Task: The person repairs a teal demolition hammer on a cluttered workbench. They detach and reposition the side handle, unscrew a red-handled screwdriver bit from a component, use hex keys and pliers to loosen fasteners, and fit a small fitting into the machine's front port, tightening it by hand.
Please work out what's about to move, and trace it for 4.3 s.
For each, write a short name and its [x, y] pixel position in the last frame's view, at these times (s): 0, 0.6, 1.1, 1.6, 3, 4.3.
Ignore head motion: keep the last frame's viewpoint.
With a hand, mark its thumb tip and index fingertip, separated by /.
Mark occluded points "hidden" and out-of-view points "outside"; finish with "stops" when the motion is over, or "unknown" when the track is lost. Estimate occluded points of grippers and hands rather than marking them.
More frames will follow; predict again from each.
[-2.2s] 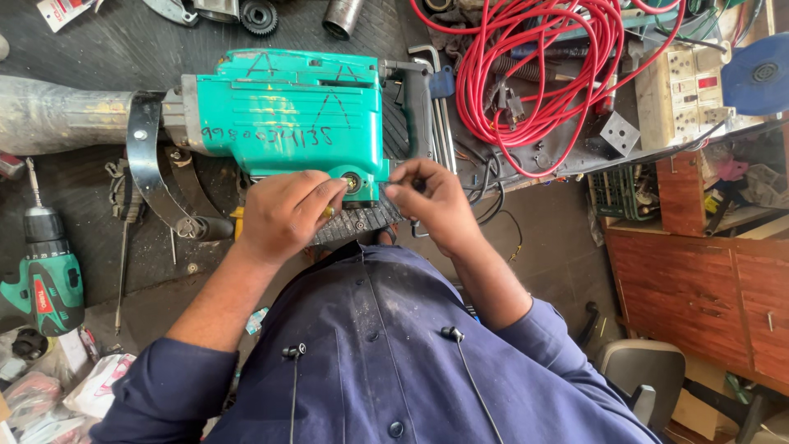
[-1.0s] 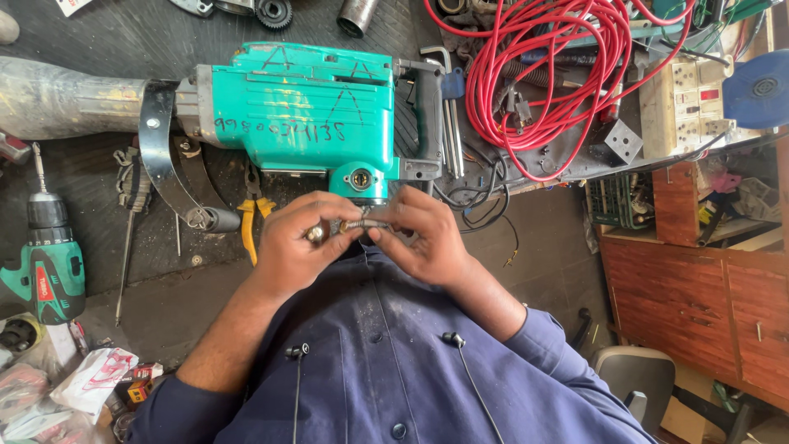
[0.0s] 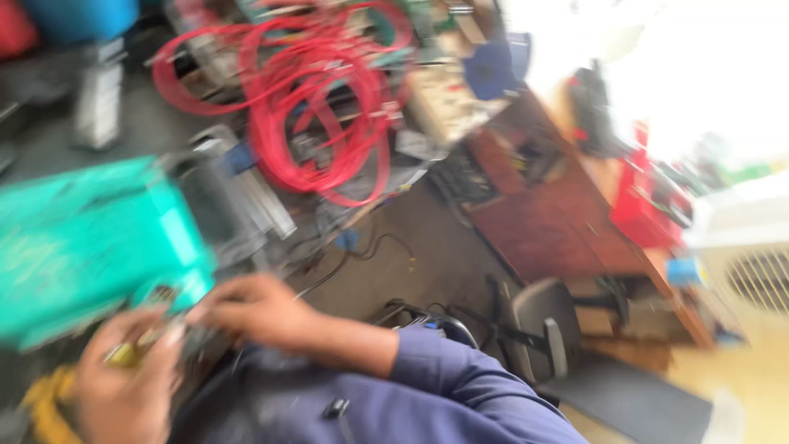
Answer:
small yellow-handled screwdriver: [125, 353] [137, 348] [122, 353] [103, 320] [142, 317] hidden
carbon brush with spring: [182, 325] [181, 319] [170, 316] [135, 290] [158, 290] hidden
left hand: [168, 338]/[163, 328] [178, 323]/[170, 316] [174, 324]/[163, 307] [141, 295]/[119, 283] [168, 305]/[142, 306] [156, 317]/[153, 312]
right hand: [198, 316]/[198, 324] [198, 298]/[209, 323] [191, 302]/[201, 326] [241, 246]/[249, 273] [247, 250]/[247, 275] [259, 289]/[253, 277]

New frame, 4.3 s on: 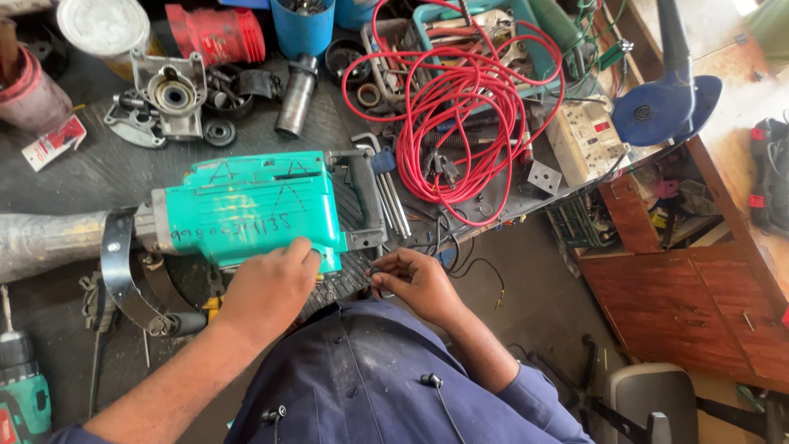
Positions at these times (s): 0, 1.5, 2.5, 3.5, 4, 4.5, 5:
small yellow-handled screwdriver: hidden [302, 262] hidden hidden hidden [301, 325] [255, 301]
small round black brush cap: hidden hidden hidden [369, 252] [348, 261] [332, 290] [306, 257]
left hand: [304, 277]/[304, 273] [296, 270]/[301, 259] [293, 279]/[305, 256] [307, 286]/[302, 281] [305, 284]/[306, 267] [316, 307]/[322, 285] [292, 286]/[286, 277]
right hand: [378, 278]/[375, 267] [357, 258]/[353, 242] [340, 270]/[321, 254] [375, 257]/[373, 245] [357, 270]/[352, 257] [343, 295]/[346, 272] [329, 263]/[308, 256]

